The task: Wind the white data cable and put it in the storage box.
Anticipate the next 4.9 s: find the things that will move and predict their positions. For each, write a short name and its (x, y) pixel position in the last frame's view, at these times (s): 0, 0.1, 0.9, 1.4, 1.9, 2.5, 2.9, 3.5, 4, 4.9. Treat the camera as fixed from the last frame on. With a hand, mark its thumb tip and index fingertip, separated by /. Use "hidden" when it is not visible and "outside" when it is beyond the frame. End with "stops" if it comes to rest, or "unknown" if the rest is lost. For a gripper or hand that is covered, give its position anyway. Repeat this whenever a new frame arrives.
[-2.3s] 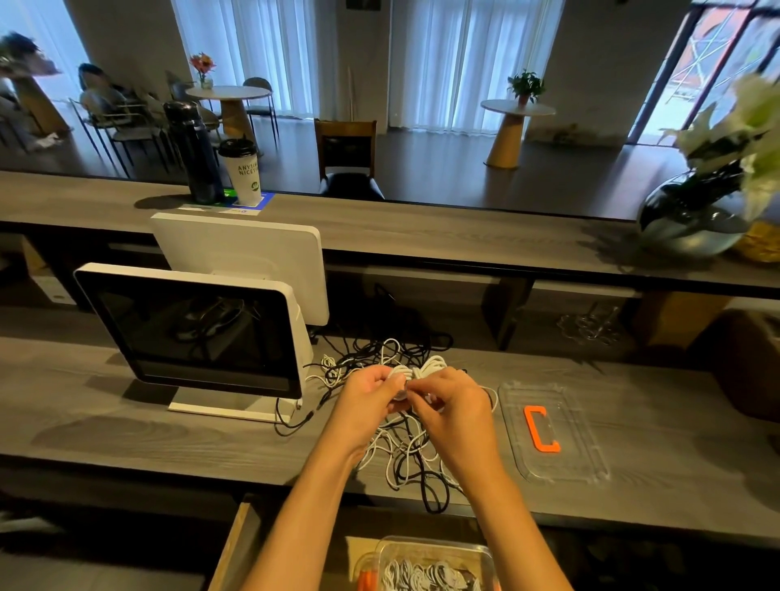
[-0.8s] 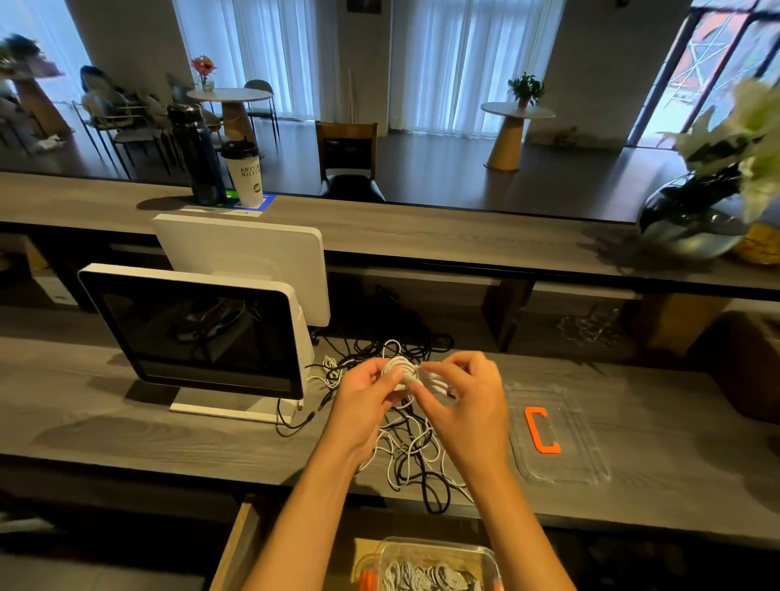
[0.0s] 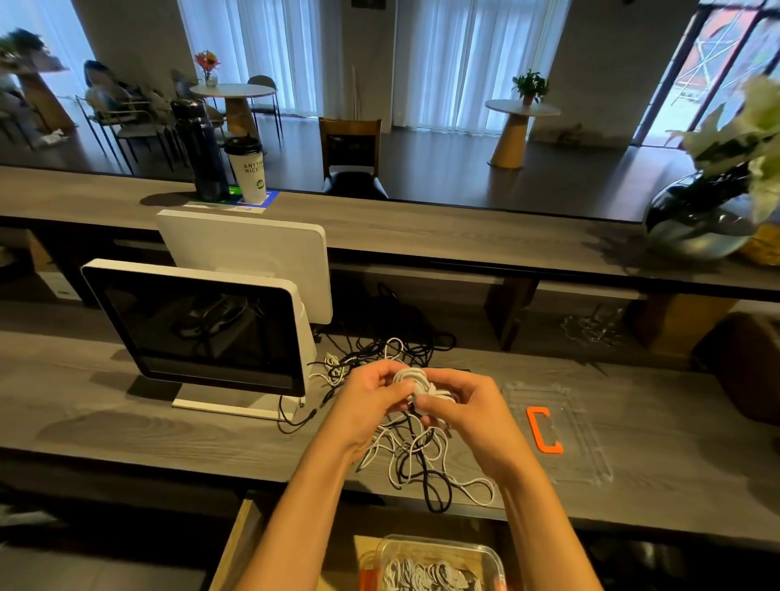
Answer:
white data cable: (417, 383) (421, 380) (413, 393) (435, 469) outside (433, 587) stops
white data cable: (408, 453) (408, 453) (408, 453) (408, 453) (408, 453) (408, 453) (404, 439) (418, 393) (426, 407) (399, 389)
left hand: (412, 387)/(422, 377) (412, 380)/(422, 371) (401, 386)/(416, 377) (418, 448)/(433, 455) (423, 553)/(429, 581) (399, 491)/(421, 510) (415, 451)/(419, 456) (397, 340)/(414, 352) (409, 387)/(407, 416) (348, 342)/(371, 356)
right hand: (413, 401)/(407, 374) (416, 401)/(408, 373) (412, 398)/(404, 392) (435, 463)/(427, 460) (444, 583)/(435, 585) (454, 511)/(440, 513) (449, 459)/(443, 453) (459, 391)/(438, 410) (516, 355)/(496, 358) (512, 383)/(491, 383)

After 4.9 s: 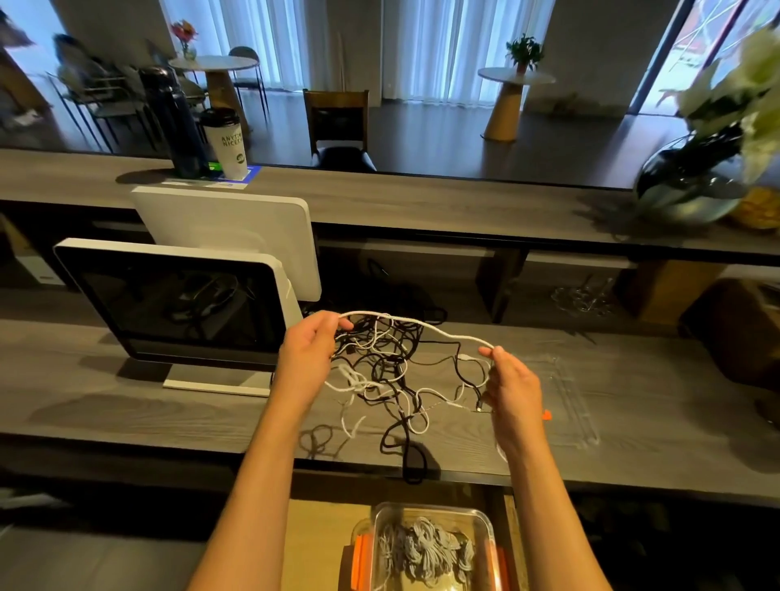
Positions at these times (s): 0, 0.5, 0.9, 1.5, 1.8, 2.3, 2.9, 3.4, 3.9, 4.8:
white data cable: (384, 359) (390, 372) (385, 374) (423, 378) (428, 389) (401, 399) (392, 398) (385, 369) (393, 422) (398, 407)
left hand: (330, 314)/(353, 327) (355, 283)/(377, 292) (282, 300)/(302, 299) (384, 340)/(408, 394) (408, 339)/(437, 362) (348, 329)/(363, 340) (339, 309)/(361, 317) (312, 323)/(335, 330) (405, 357)/(403, 386) (399, 360)/(391, 385)
right hand: (497, 350)/(476, 351) (364, 415)/(354, 408) (394, 385)/(391, 404) (441, 351)/(429, 368) (421, 361)/(410, 377) (417, 378)/(413, 368) (379, 397)/(376, 379) (459, 381)/(446, 373) (414, 357)/(395, 366) (415, 363)/(413, 392)

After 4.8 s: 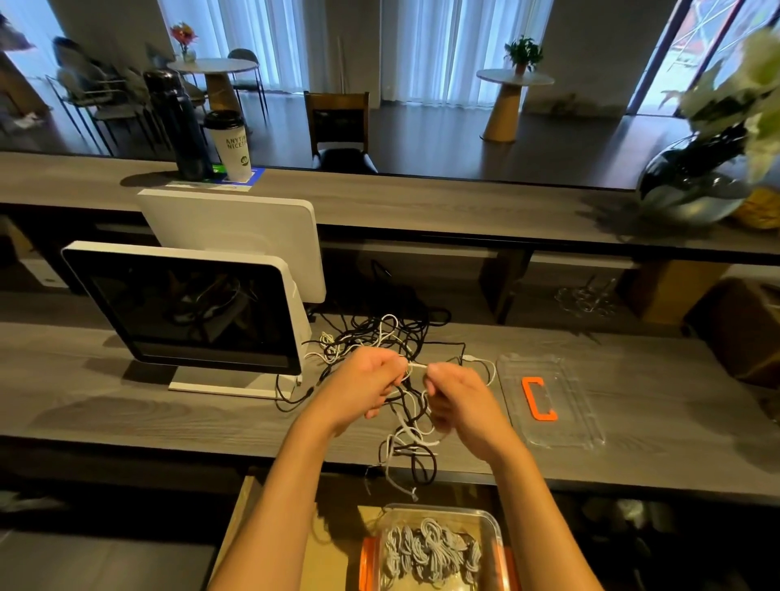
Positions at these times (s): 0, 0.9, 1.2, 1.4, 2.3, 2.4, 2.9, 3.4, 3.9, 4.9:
white data cable: (408, 408) (386, 399) (415, 409) (417, 409) (399, 383) (397, 382) (422, 391) (350, 354) (404, 384) (338, 364)
left hand: (409, 361)/(402, 386) (316, 326)/(342, 330) (424, 380)/(422, 432) (426, 366)/(420, 430) (383, 349)/(405, 357) (377, 335)/(397, 351) (443, 394)/(424, 435) (317, 317)/(351, 316) (412, 353)/(406, 390) (295, 318)/(331, 323)
right hand: (425, 364)/(424, 393) (432, 387)/(426, 398) (432, 357)/(422, 369) (440, 357)/(432, 366) (435, 368)/(428, 378) (428, 371)/(420, 380) (444, 356)/(434, 363) (425, 380)/(423, 389) (416, 371)/(404, 376) (426, 385)/(423, 391)

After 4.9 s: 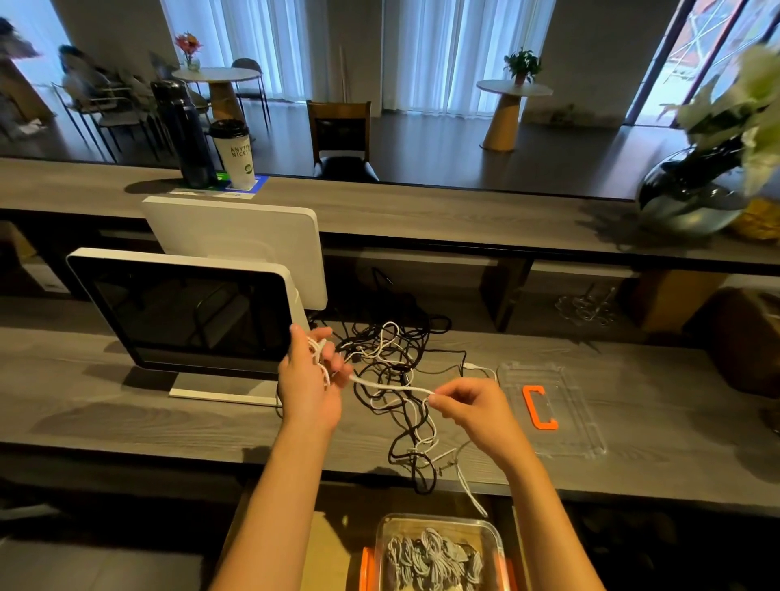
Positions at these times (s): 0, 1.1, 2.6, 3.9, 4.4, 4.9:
white data cable: (341, 372) (414, 413) (396, 406) (343, 357) (394, 398) (382, 398)
left hand: (299, 326)/(335, 331) (435, 387)/(431, 434) (419, 385)/(406, 421) (312, 303)/(340, 318) (401, 353)/(391, 387) (415, 398)/(405, 418)
right hand: (429, 394)/(425, 400) (434, 375)/(434, 377) (424, 397)/(418, 395) (427, 382)/(409, 385) (430, 374)/(418, 387) (432, 392)/(426, 387)

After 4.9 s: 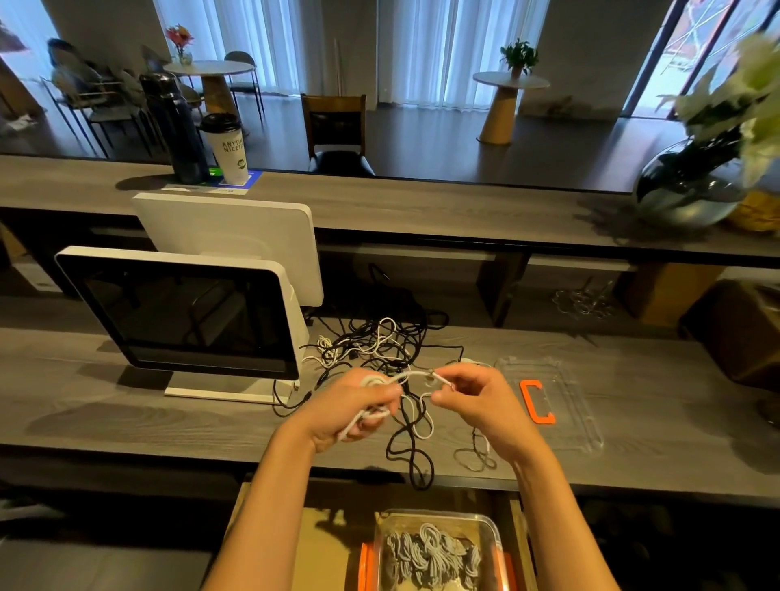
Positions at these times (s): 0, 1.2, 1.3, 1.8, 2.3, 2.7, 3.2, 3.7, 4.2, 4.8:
white data cable: (378, 396) (397, 393) (408, 412) (385, 385) (368, 366) (346, 357) (337, 363) (405, 407) (389, 390) (345, 374)
left hand: (411, 395)/(401, 416) (401, 355)/(396, 388) (422, 374)/(413, 414) (395, 358)/(406, 377) (370, 341)/(385, 357) (339, 332)/(359, 338) (322, 314)/(339, 326) (415, 371)/(404, 414) (411, 365)/(410, 394) (319, 320)/(336, 337)
right hand: (429, 389)/(423, 384) (421, 369)/(414, 385) (425, 368)/(419, 384) (420, 387)/(416, 391) (424, 380)/(412, 389) (429, 407)/(422, 406) (413, 415)/(412, 432) (460, 341)/(447, 366) (463, 351)/(448, 368) (401, 394)/(395, 407)

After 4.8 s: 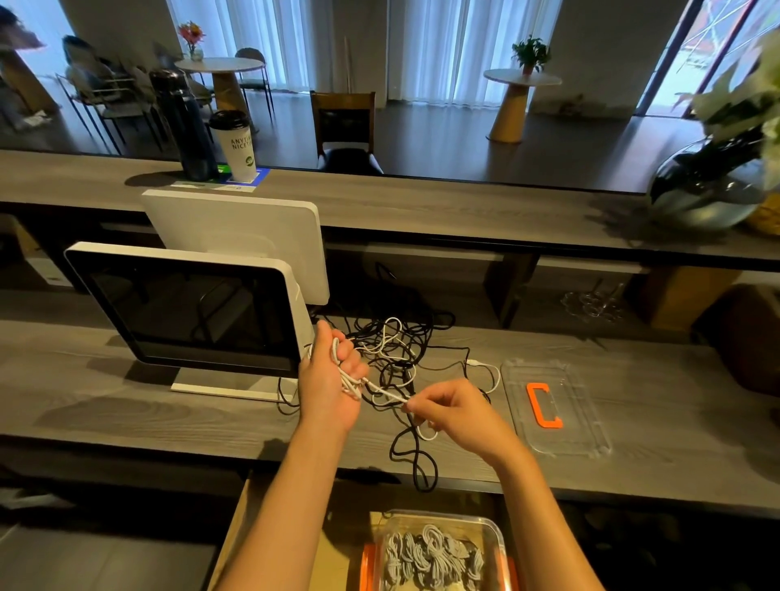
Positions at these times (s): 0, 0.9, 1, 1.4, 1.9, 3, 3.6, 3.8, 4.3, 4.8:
white data cable: (349, 375) (414, 365) (420, 368) (423, 365) (429, 364) (435, 393) (429, 395) (438, 417) (385, 368) (387, 352)
left hand: (324, 320)/(341, 337) (396, 336)/(420, 321) (406, 341)/(430, 328) (399, 339)/(431, 328) (409, 353)/(418, 324) (461, 392)/(439, 409) (425, 371)/(422, 405) (439, 397)/(428, 424) (374, 339)/(364, 380) (364, 333)/(380, 364)
right hand: (405, 397)/(399, 409) (422, 351)/(398, 370) (435, 348)/(412, 365) (450, 344)/(430, 359) (454, 347)/(436, 366) (448, 353)/(444, 379) (455, 348)/(438, 383) (452, 368)/(439, 371) (381, 409)/(383, 427) (416, 377)/(406, 366)

